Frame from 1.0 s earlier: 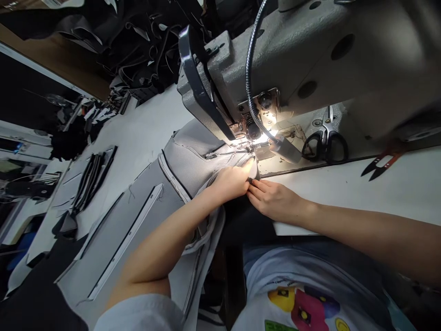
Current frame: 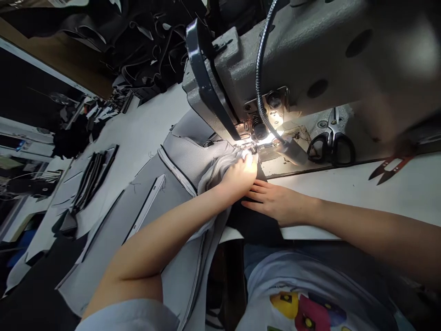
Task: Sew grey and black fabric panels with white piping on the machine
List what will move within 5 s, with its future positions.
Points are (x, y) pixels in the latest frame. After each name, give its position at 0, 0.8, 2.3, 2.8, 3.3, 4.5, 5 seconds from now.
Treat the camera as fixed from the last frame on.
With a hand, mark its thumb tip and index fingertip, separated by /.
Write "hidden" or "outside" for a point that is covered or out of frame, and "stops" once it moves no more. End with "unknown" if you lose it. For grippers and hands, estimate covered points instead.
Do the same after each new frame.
grey fabric panel with white piping: (156, 202) (161, 199) (169, 192) (173, 192) (182, 191) (188, 194) (190, 193)
black fabric panel: (255, 222) (264, 219) (240, 235) (238, 239) (242, 248) (259, 206) hidden
left hand: (247, 168)/(253, 158) (250, 176)/(256, 167) (241, 186)/(253, 164) (245, 188)/(252, 161) (250, 184)/(254, 157) (253, 194)/(253, 165) (261, 175)/(257, 163)
right hand: (263, 217)/(243, 205) (266, 203)/(246, 193) (247, 229)/(232, 214) (244, 235)/(235, 220) (238, 232)/(237, 228) (245, 235)/(235, 228) (267, 212)/(247, 215)

